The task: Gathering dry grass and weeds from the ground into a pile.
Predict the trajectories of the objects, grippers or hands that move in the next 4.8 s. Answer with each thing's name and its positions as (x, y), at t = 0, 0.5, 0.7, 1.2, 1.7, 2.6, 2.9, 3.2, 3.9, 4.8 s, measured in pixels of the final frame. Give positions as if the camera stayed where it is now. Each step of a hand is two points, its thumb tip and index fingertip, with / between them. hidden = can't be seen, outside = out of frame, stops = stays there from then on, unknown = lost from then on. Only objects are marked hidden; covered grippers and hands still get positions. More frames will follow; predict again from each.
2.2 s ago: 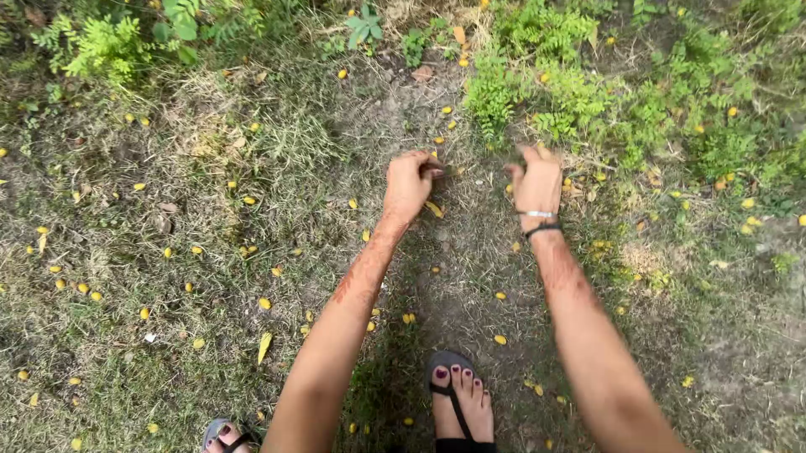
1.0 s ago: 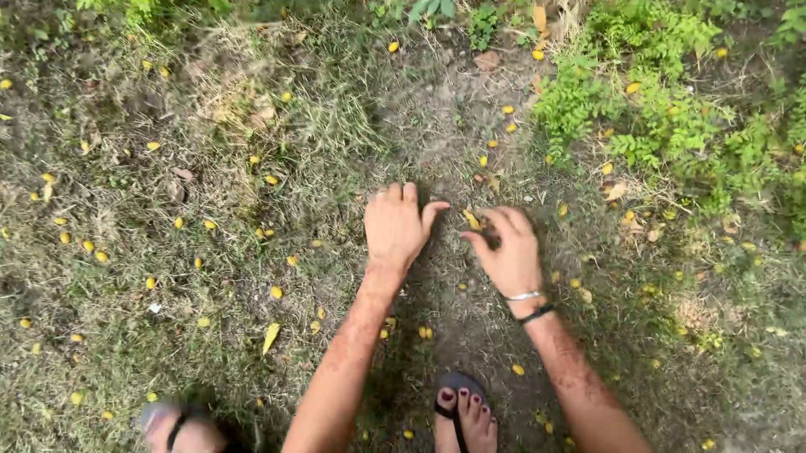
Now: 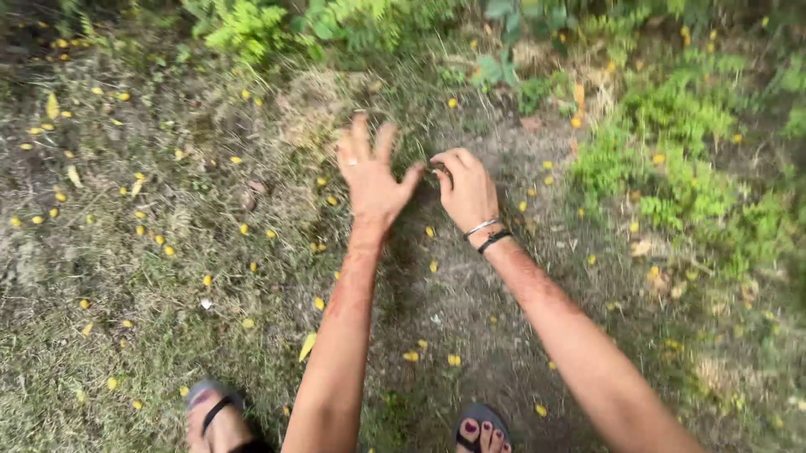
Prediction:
handful of grass and weeds: (398, 176) (397, 187) (340, 155) (250, 143) (291, 183) (303, 226) (315, 243) (342, 271) (368, 288) (342, 201)
left hand: (418, 160)/(387, 126) (399, 189)/(400, 177) (337, 167)/(346, 160) (243, 135)/(250, 141) (281, 173)/(285, 169) (287, 228)/(296, 222) (299, 236)/(299, 227) (345, 298)/(331, 273) (361, 302)/(345, 303) (339, 184)/(343, 197)
right hand: (441, 171)/(437, 159) (440, 195)/(431, 185) (400, 189)/(391, 167) (327, 181)/(318, 179) (309, 254)/(291, 230) (339, 260)/(361, 232) (348, 252)/(363, 246) (345, 243)/(357, 237) (372, 251)/(382, 239) (387, 185)/(370, 176)

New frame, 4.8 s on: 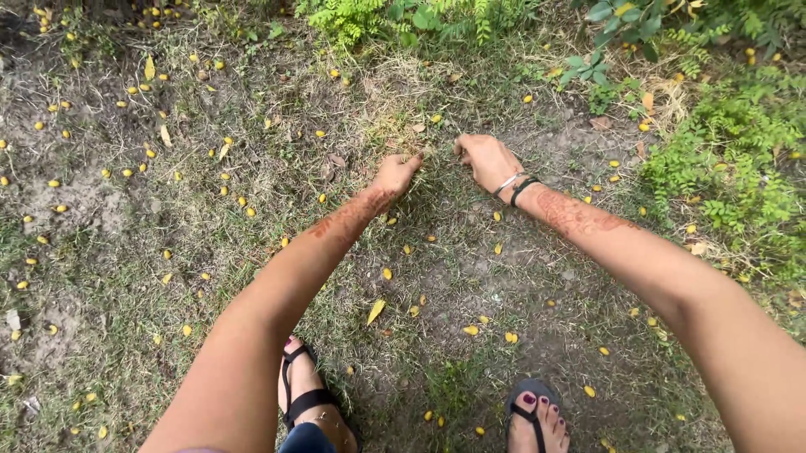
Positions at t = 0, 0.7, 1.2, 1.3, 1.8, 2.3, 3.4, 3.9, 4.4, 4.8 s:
handful of grass and weeds: (414, 176) (422, 184) (425, 189) (426, 188) (426, 186) (425, 186) (423, 170) (415, 160) (418, 148) (396, 144)
left hand: (419, 159)/(418, 172) (430, 164)/(422, 170) (435, 171)/(433, 174) (433, 172)/(430, 174) (432, 172)/(432, 177) (432, 169)/(429, 178) (428, 150)/(419, 160) (422, 143)/(421, 148) (419, 120)/(425, 134) (386, 115)/(396, 123)
right hand: (474, 161)/(461, 151) (485, 162)/(485, 159) (471, 179)/(486, 164) (489, 174)/(489, 176) (493, 163)/(496, 166) (457, 172)/(473, 139) (478, 105)/(501, 73) (519, 81)/(509, 83) (428, 106)/(422, 104) (390, 143)/(393, 111)

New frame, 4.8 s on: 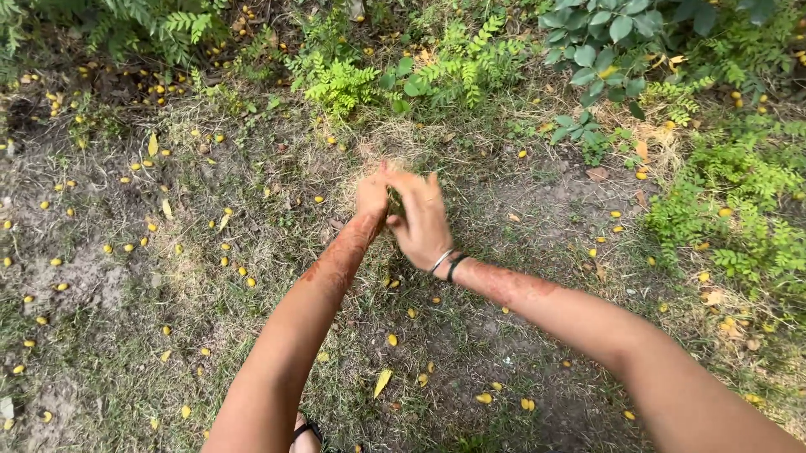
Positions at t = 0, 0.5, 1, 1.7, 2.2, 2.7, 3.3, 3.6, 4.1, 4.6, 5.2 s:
handful of grass and weeds: (393, 201) (385, 225) (367, 226) (387, 228) (394, 241) (392, 236) (418, 243) (451, 274) (440, 273) (457, 258) (442, 279)
left hand: (382, 170)/(392, 175) (404, 203)/(365, 182) (371, 213)/(363, 210) (372, 234)/(371, 217) (384, 245)/(379, 248) (392, 255)/(379, 261) (420, 256)/(409, 261) (456, 293)/(424, 280) (428, 271)/(423, 276) (438, 262)/(432, 266) (436, 285)/(431, 292)
right hand: (387, 209)/(388, 176) (404, 215)/(410, 178) (405, 221)/(412, 188) (416, 219)/(409, 214) (415, 221)/(416, 213) (420, 216)/(419, 206) (461, 273)/(448, 233) (481, 257)/(474, 252) (492, 247)/(485, 233) (507, 240)/(497, 241) (462, 245)/(461, 244)

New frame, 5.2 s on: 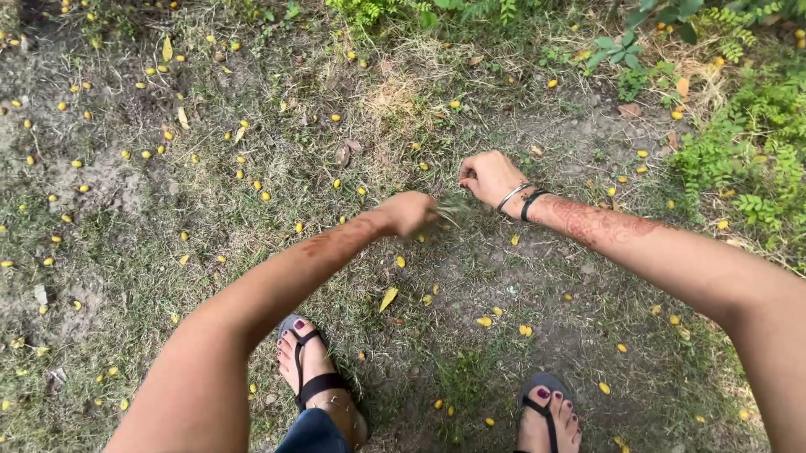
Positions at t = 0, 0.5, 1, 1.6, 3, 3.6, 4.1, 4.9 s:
handful of grass and weeds: (442, 213) (396, 177) (407, 199) (408, 152) (424, 153) (427, 158) (437, 160) (437, 104)
left hand: (435, 218)/(429, 225) (378, 190)/(376, 180) (399, 195)/(389, 206) (416, 160)/(393, 159) (417, 152)/(410, 158) (436, 176)/(405, 171) (431, 160)/(425, 160) (438, 77)/(453, 94)
right hand: (465, 180)/(463, 178) (450, 184)/(451, 179) (442, 189)/(444, 171) (439, 167)/(433, 151) (449, 135)/(439, 131) (454, 147)/(447, 140) (455, 150)/(455, 149) (445, 73)/(442, 61)

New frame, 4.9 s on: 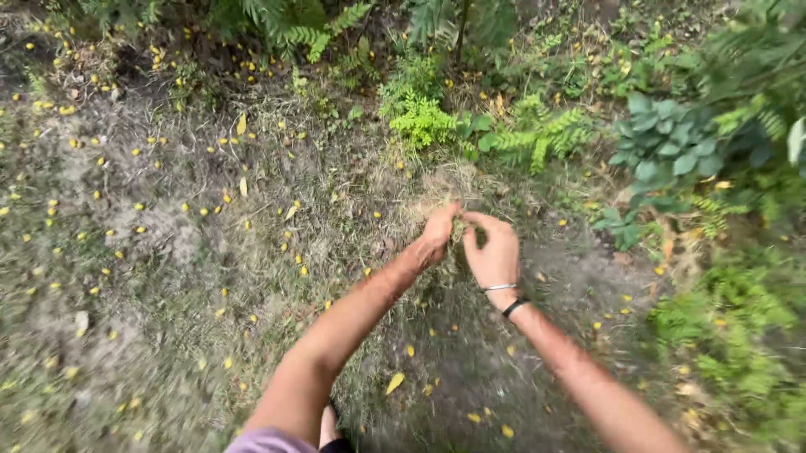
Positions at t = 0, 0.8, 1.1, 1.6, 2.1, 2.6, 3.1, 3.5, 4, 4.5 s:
handful of grass and weeds: (456, 230) (411, 244) hidden hidden hidden outside outside hidden hidden hidden
left hand: (459, 200)/(469, 211) (426, 188)/(407, 172) unknown

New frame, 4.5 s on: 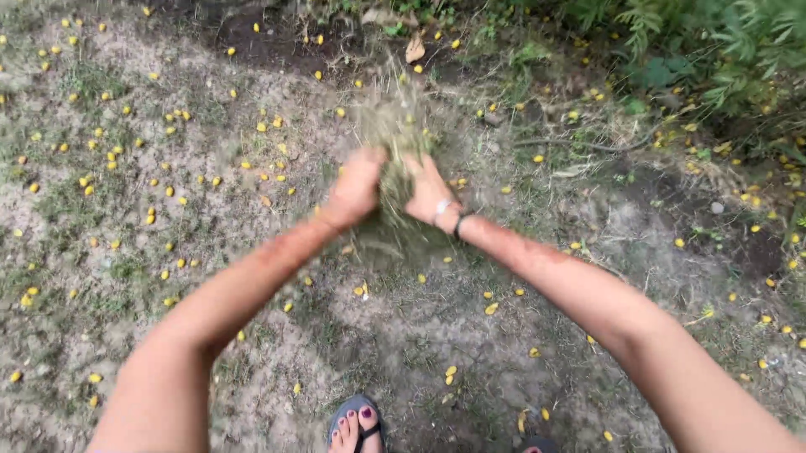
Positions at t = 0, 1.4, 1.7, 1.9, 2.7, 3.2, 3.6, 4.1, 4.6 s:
pile of dry grass and weeds: (394, 161) (360, 183) stops
left hand: (367, 177)/(384, 155) (412, 317)/(423, 283) (413, 295)/(420, 287) (418, 287)/(427, 285) (422, 288)/(404, 284) (427, 294)/(416, 264) (417, 286)/(425, 283) (420, 282)/(425, 281) (420, 266)/(424, 264)
right hand: (414, 202)/(408, 149) (477, 283)/(460, 251) (470, 269)/(459, 256) (470, 252)/(464, 246) (461, 252)/(469, 250) (464, 255)/(468, 252) stops

